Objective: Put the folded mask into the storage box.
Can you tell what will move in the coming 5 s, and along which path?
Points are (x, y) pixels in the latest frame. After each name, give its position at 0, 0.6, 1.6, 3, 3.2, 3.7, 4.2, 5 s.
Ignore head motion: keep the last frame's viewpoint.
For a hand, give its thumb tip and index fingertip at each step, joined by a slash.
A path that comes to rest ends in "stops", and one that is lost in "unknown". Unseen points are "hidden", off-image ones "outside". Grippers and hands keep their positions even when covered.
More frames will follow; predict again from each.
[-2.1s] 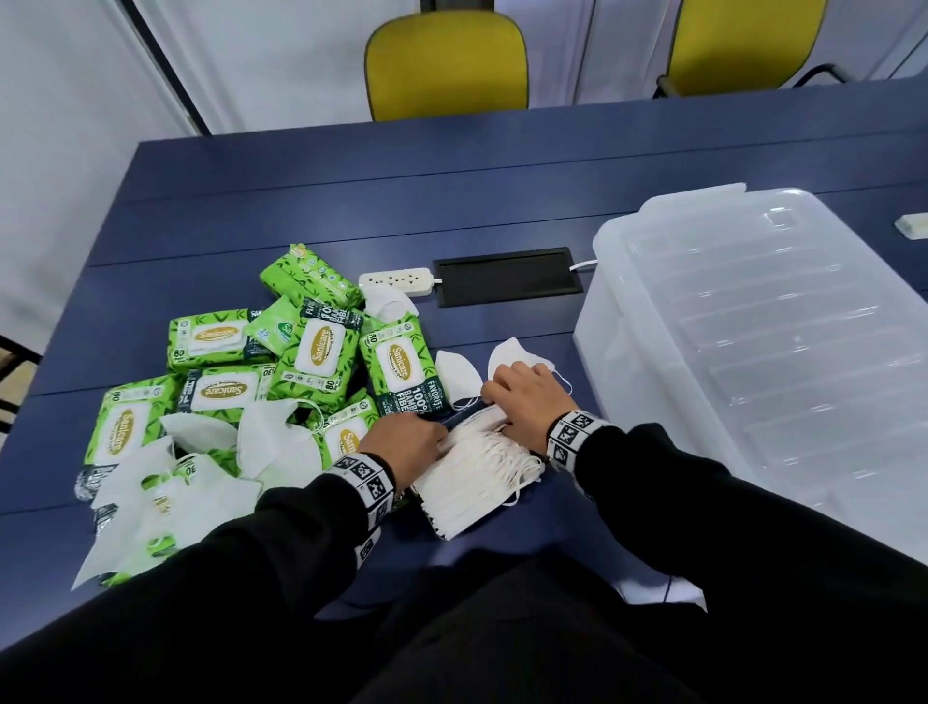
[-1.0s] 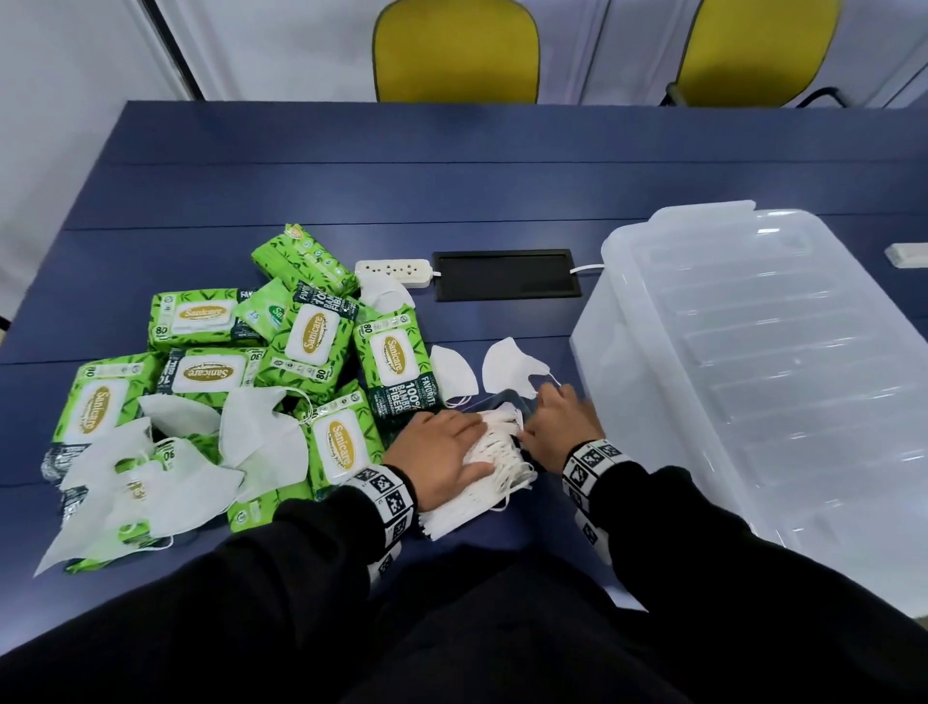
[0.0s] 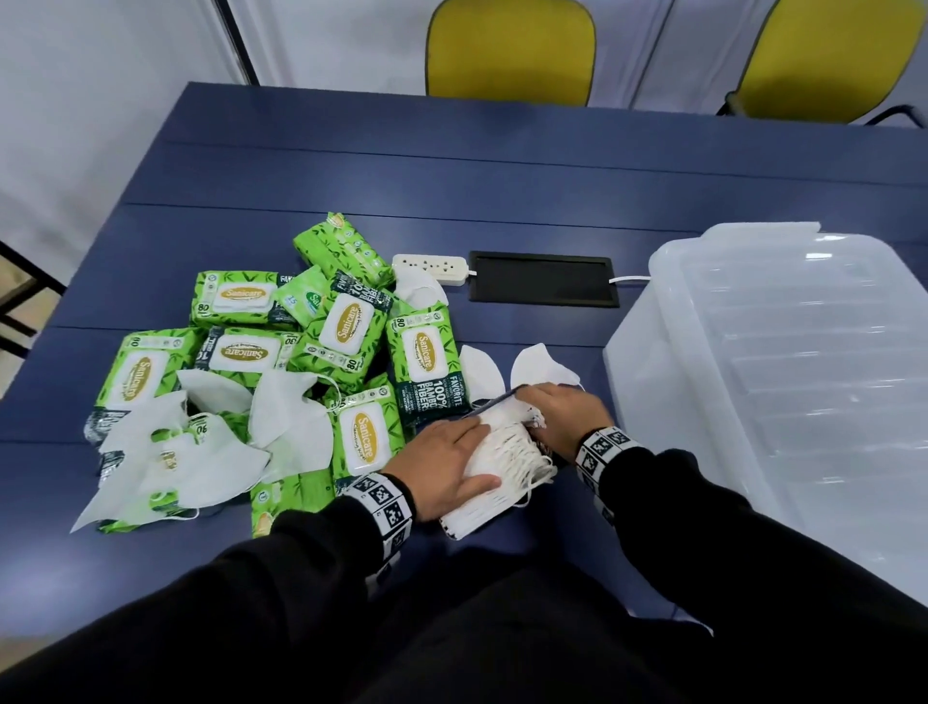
stack of white folded masks: (496, 469) (485, 483) (478, 495) (477, 485) (473, 487) (455, 475) stops
small dark tray: (490, 462) (486, 470) (480, 479) (496, 483) (492, 484) (488, 467) stops
white folded mask: (481, 373) (481, 373) (481, 373) (481, 373) (481, 373) (481, 373) (487, 373) (470, 323)
white folded mask: (539, 367) (539, 367) (539, 367) (539, 367) (539, 367) (539, 367) (534, 379) (527, 337)
left hand: (499, 477)/(486, 419) (488, 484)/(489, 432) (483, 498)/(489, 454) (454, 515)/(453, 432) (446, 516)/(451, 431) (447, 411)/(442, 411) (491, 400)/(488, 370) (468, 323)/(457, 323)
right hand: (531, 427)/(519, 397) (531, 427)/(524, 415) (529, 435)/(520, 424) (523, 453)/(524, 431) (530, 448)/(525, 428) (543, 354)/(537, 350) (538, 370)/(535, 340) (533, 330)/(525, 322)

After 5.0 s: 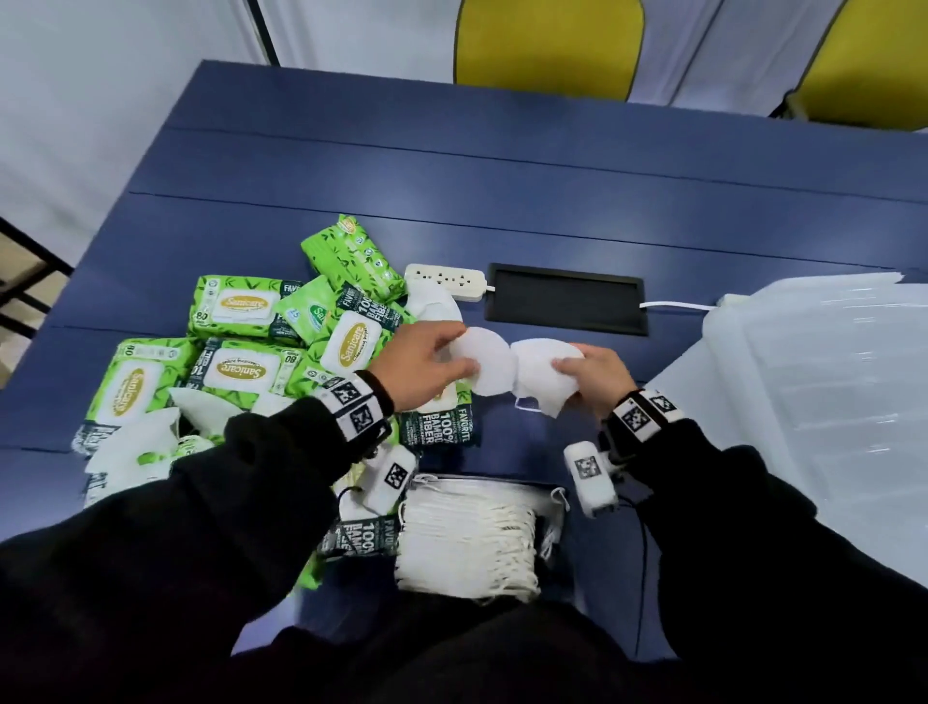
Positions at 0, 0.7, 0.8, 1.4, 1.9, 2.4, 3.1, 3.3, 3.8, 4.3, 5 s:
white folded mask: (483, 361) (393, 500) (369, 515) (202, 534) (125, 509) (145, 485) (186, 504) (180, 509) (186, 516) (150, 528) (150, 528)
white folded mask: (545, 372) (438, 476) (422, 486) (310, 495) (272, 473) (291, 458) (332, 480) (333, 482) (350, 486) (359, 481) hidden
white folded mask: (273, 406) (273, 406) (273, 406) (273, 406) (273, 406) (273, 406) (273, 406) (273, 406) (273, 406) (278, 426) (248, 401)
left hand: (480, 366)/(469, 361) (383, 481)/(382, 458) (366, 491)/(366, 471) (254, 492)/(257, 474) (229, 472)/(221, 444) (237, 445)/(244, 425) (275, 464)/(283, 451) (274, 464)/(285, 446) (283, 471)/(291, 461) (258, 414)/(258, 412) (211, 386)/(210, 379)
right hand: (552, 368)/(544, 359) (455, 424)/(418, 437) (427, 439)/(404, 448) (295, 467)/(301, 470) (255, 470)/(241, 467) (293, 453)/(296, 434) (336, 481)/(342, 458) (338, 485)/(344, 461) (365, 468)/(363, 463) (391, 440)/(371, 439) (314, 407)/(330, 411)

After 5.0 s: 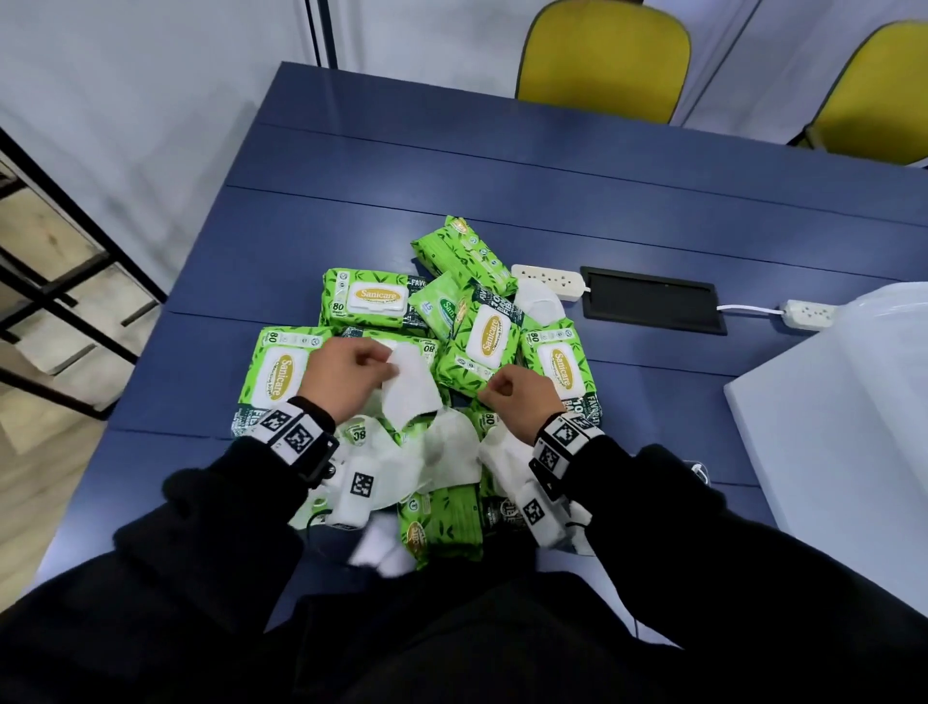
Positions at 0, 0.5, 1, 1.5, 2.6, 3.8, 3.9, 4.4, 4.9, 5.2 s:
white folded mask: (407, 386) (386, 379) (383, 367) (471, 390) (445, 423) (452, 420) (454, 420) (484, 409) (495, 396) (521, 413)
white folded mask: (450, 449) (442, 453) (445, 425) (476, 413) (455, 439) (461, 438) (463, 437) (490, 432) (522, 436) (541, 438)
left hand: (393, 369)/(391, 362) (369, 383)/(382, 357) (371, 334)/(369, 330) (471, 417)/(474, 408) (435, 402)/(425, 391) (438, 398)/(425, 399) (440, 398)/(423, 399) (473, 405)/(453, 376) (498, 393)/(496, 395) (508, 387)/(511, 382)
right hand: (478, 391)/(490, 395) (460, 426)/(466, 407) (473, 396)/(481, 385) (483, 376)/(468, 385) (475, 423)/(484, 418) (489, 423)/(488, 426) (486, 424)/(487, 421) (499, 398)/(499, 402) (537, 377)/(516, 386) (543, 430)/(535, 382)

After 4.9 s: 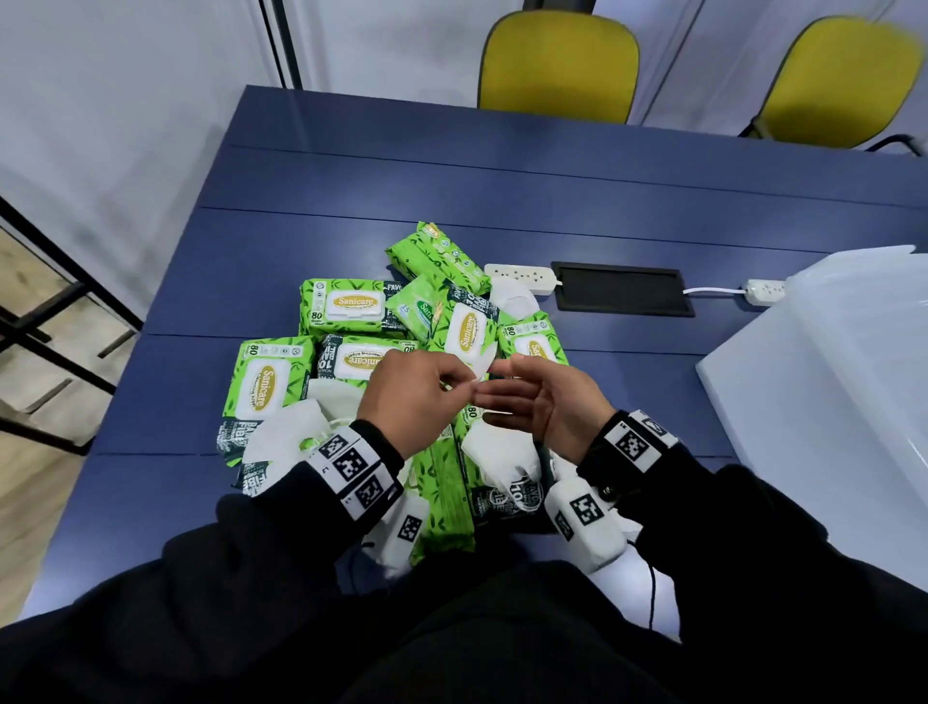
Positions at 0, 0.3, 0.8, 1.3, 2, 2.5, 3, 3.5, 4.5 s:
white folded mask: (471, 382) (503, 396) (522, 429) (510, 438) (509, 438) (499, 427) (492, 429) (488, 430) (484, 441)
white folded mask: (487, 406) (499, 407) (517, 438) (506, 445) (505, 447) (494, 438) (488, 438) (486, 440) hidden
white folded mask: (335, 398) (335, 398) (335, 398) (335, 398) (335, 398) (335, 398) (335, 398) (335, 398) (356, 387)
left hand: (474, 380)/(473, 382) (484, 374)/(486, 369) (481, 425)/(482, 415) (479, 427)/(482, 415) (471, 425)/(475, 419) (465, 429)/(474, 401) (449, 433)/(470, 408) (453, 448)/(461, 391) (387, 381)/(398, 363)
right hand: (510, 362)/(491, 372) (520, 412)/(510, 368) (540, 423)/(545, 425) (546, 397)/(534, 396) (522, 419)/(524, 412) (515, 406)/(521, 403) (517, 416)/(499, 398) (518, 407)/(496, 397) (505, 392)/(501, 388)

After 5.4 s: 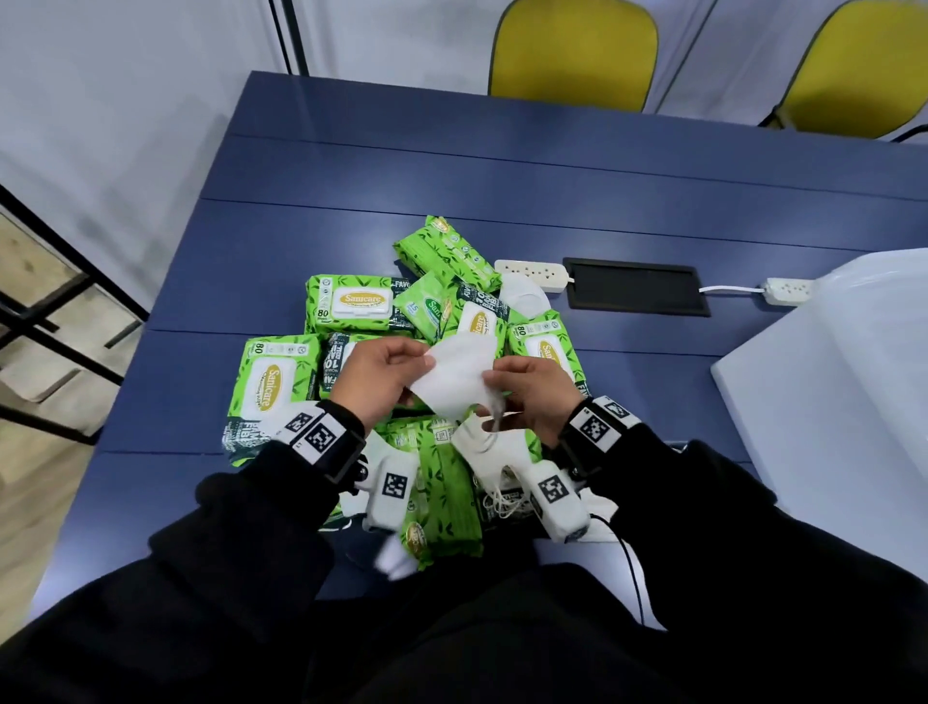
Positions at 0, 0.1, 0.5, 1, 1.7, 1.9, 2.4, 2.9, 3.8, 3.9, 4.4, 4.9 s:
white folded mask: (457, 375) (481, 384) (500, 440) (503, 441) (506, 447) (504, 443) (501, 438) stops
white folded mask: (283, 421) (283, 421) (283, 421) (283, 421) (283, 421) (283, 421) (283, 421) (283, 421) (299, 428) (300, 427) (319, 397) (493, 387)
white folded mask: (377, 462) (377, 462) (377, 462) (377, 462) (377, 462) (377, 462) (377, 462) (377, 462) (333, 483) (326, 483) (350, 440) (600, 423)
left hand: (430, 362)/(430, 360) (448, 383)/(445, 379) (473, 431)/(466, 425) (474, 425)/(469, 422) (472, 436)/(468, 433) (469, 428)/(469, 424) (468, 422)/(467, 420) (468, 412)/(464, 412) (289, 415)/(281, 394) (301, 422)/(293, 399) (312, 387)/(316, 375) (445, 411)/(483, 373)
right hand: (482, 380)/(489, 377) (503, 385)/(506, 382) (534, 443)/(526, 430) (541, 438)/(540, 417) (529, 421)/(527, 421) (529, 416)/(527, 417) (524, 404)/(524, 408) (533, 408)/(523, 400) (377, 476)/(392, 434) (383, 480)/(385, 429) (461, 420)/(441, 415) (539, 427)/(549, 392)

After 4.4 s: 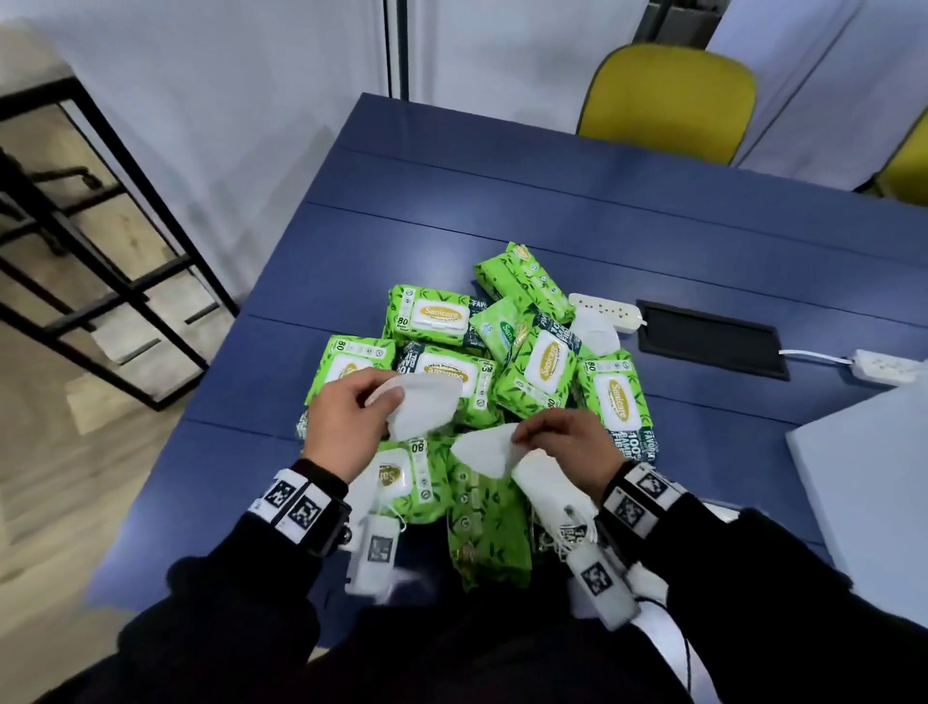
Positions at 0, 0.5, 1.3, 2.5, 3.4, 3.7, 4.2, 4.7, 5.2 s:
white folded mask: (418, 402) (573, 415) (697, 512) (681, 517) (683, 518) (676, 517) (670, 517) (634, 536) (578, 490)
white folded mask: (489, 449) (612, 451) (697, 501) (673, 516) (675, 519) (668, 517) (663, 518) (633, 535) (575, 491)
left hand: (401, 391)/(405, 380) (530, 435)/(573, 403) (678, 493)/(690, 456) (665, 482)/(657, 454) (647, 507)/(631, 498) (637, 487)/(633, 492) (625, 505)/(625, 491) (590, 519)/(590, 511) (538, 469)/(543, 467)
right hand: (531, 446)/(515, 438) (612, 467)/(628, 433) (697, 459)/(670, 482) (675, 501)/(663, 482) (697, 485)/(707, 493) (693, 488)/(703, 490) (690, 484)/(691, 489) (658, 507)/(661, 506) (595, 453)/(600, 453)

